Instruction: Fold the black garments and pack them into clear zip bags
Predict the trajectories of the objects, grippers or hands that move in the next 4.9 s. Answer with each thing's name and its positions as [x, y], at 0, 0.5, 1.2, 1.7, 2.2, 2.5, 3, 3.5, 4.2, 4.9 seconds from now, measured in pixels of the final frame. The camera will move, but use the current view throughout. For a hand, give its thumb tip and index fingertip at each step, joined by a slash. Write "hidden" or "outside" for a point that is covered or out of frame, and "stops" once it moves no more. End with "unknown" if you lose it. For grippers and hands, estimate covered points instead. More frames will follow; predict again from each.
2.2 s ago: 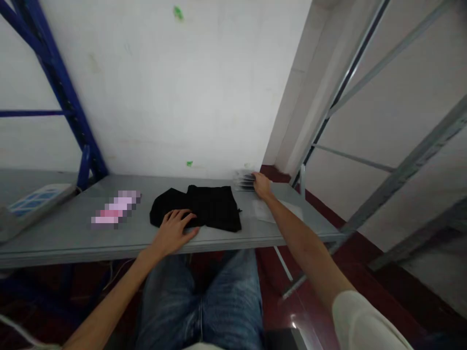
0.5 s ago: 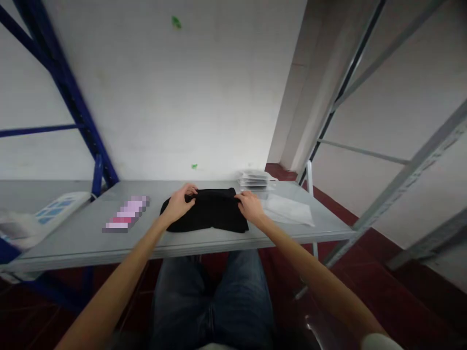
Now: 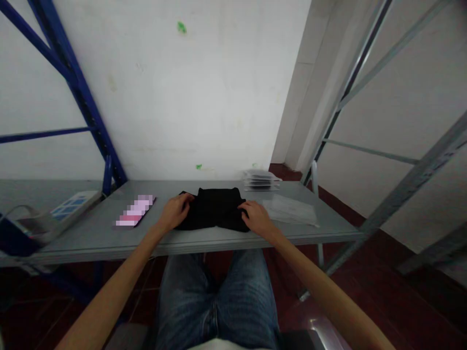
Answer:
left hand: [188, 204]/[195, 201] [182, 193]/[182, 192] [177, 229]/[184, 215] [178, 222]/[178, 224] [184, 201]/[181, 203] [183, 206]/[180, 203] [174, 198]/[180, 197] [200, 210]/[203, 200] [188, 209]/[190, 198] [178, 206]/[172, 204]
right hand: [244, 212]/[238, 209] [212, 220]/[207, 213] [251, 230]/[244, 227] [251, 221]/[244, 221] [249, 199]/[245, 200] [247, 200]/[246, 199] [247, 201]/[247, 199] [248, 201]/[249, 201] [247, 199]/[247, 199] [192, 211]/[200, 199]

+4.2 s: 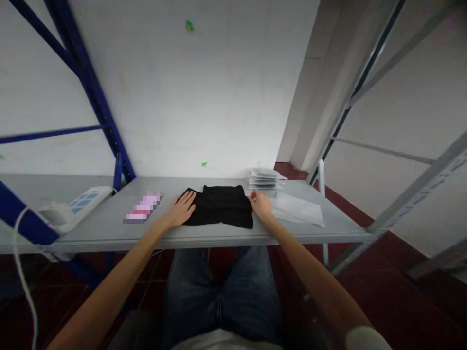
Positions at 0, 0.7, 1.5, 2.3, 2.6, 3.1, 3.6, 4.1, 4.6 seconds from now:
black garment: [215, 209] [214, 210] [217, 203] [223, 201] [221, 207] [221, 208] [216, 199] [214, 200] [219, 197]
left hand: [194, 206]/[196, 195] [184, 203]/[178, 200] [206, 182]/[200, 173] [214, 191]/[212, 187] [214, 207]/[210, 203] [218, 203]/[207, 208] [220, 202]/[208, 195] [221, 204]/[204, 194] [221, 205]/[214, 196]
right hand: [252, 197]/[252, 197] [197, 207]/[205, 196] [231, 188]/[235, 180] [235, 196]/[232, 192] [231, 202]/[229, 198] [231, 203]/[228, 200] [210, 189]/[221, 196] [210, 195]/[214, 199] [221, 188]/[223, 193]

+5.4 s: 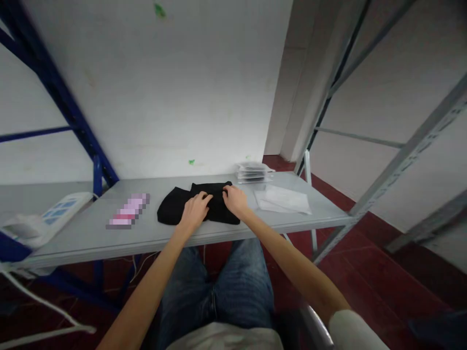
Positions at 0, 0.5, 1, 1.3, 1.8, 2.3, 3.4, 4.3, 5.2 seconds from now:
black garment: [217, 201] [212, 205] [214, 205] [215, 203] [211, 199] [215, 206] [204, 210] stops
clear zip bag: [285, 198] [285, 198] [285, 198] [285, 198] [285, 198] [285, 198] [270, 188] [205, 201] [212, 196]
left hand: [205, 207]/[214, 197] [203, 211]/[210, 201] [213, 212]/[212, 202] [208, 202]/[201, 200] [206, 197]/[197, 192] [207, 202]/[202, 201] [202, 207]/[198, 195] [214, 219]/[216, 215] [186, 208]/[186, 208]
right hand: [225, 192]/[224, 190] [217, 201]/[216, 194] [221, 201]/[219, 193] [227, 195]/[231, 196] [220, 194]/[222, 199] [225, 196]/[227, 200] [284, 190]/[280, 187] [219, 213]/[214, 213] [236, 200]/[232, 203]

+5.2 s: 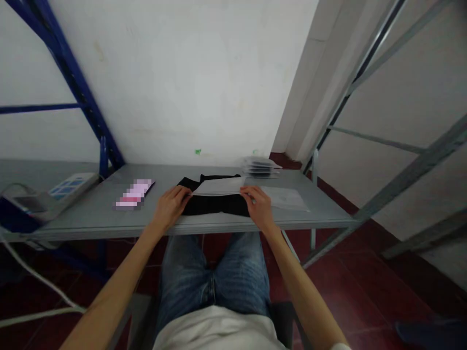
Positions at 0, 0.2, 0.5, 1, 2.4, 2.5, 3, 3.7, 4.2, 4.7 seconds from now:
black garment: [217, 199] [217, 199] [217, 199] [217, 199] [218, 194] [217, 194] [217, 194] [217, 190] [213, 191] [207, 193]
clear zip bag: [217, 187] [220, 188] [220, 187] [210, 182] [193, 187] [192, 187] [192, 186] [189, 187] [190, 187] [200, 185]
left hand: [191, 196]/[191, 196] [197, 200]/[196, 195] [200, 201]/[200, 203] [197, 196]/[197, 198] [196, 197]/[199, 188] [196, 197]/[199, 188] [196, 196]/[198, 188] [198, 198]/[202, 189] [202, 199]/[206, 188] [192, 196]/[199, 187]
right hand: [243, 192]/[238, 195] [243, 192]/[238, 193] [244, 192]/[238, 189] [214, 192]/[209, 188] [222, 190]/[229, 193] [222, 188]/[229, 190] [221, 186]/[227, 187] [225, 187]/[228, 184] [214, 187]/[220, 183] [213, 196]/[221, 185]

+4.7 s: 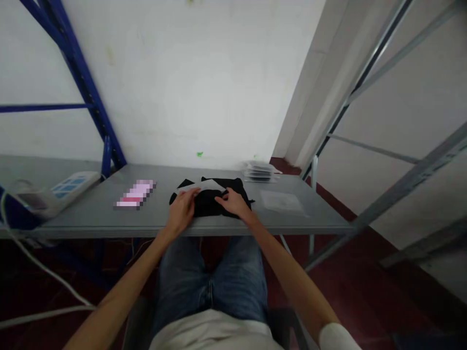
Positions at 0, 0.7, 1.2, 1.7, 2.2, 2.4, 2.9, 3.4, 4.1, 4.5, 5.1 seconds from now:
clear zip bag: [201, 188] [201, 188] [203, 187] [205, 188] [209, 189] [209, 188] [214, 190] [213, 191] [212, 190] [211, 193] [215, 190]
left hand: [193, 198]/[200, 189] [199, 203]/[201, 196] [197, 201]/[199, 196] [202, 198]/[200, 194] [199, 192]/[201, 193] [199, 191]/[201, 192] [202, 200]/[198, 195] [195, 206]/[197, 197] [189, 201]/[189, 203] [188, 202]/[186, 205] [197, 191]/[194, 184]
right hand: [214, 198]/[221, 188] [214, 200]/[216, 196] [214, 201]/[214, 194] [216, 201]/[216, 195] [217, 196]/[217, 194] [220, 194]/[218, 194] [231, 201]/[231, 198] [237, 201]/[232, 194] [197, 202]/[195, 202] [235, 201]/[232, 202] [235, 190]/[235, 190]

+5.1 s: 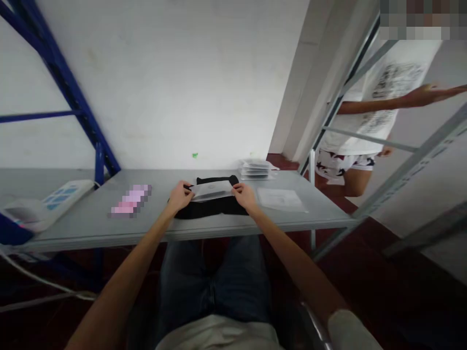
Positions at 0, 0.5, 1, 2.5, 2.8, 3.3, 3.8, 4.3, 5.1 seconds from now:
left hand: [193, 193]/[191, 186] [193, 185]/[192, 182] [202, 206]/[196, 191] [203, 215]/[205, 201] stops
right hand: [233, 189]/[232, 189] [237, 187]/[237, 184] [222, 208]/[221, 197] [217, 216]/[223, 199] stops

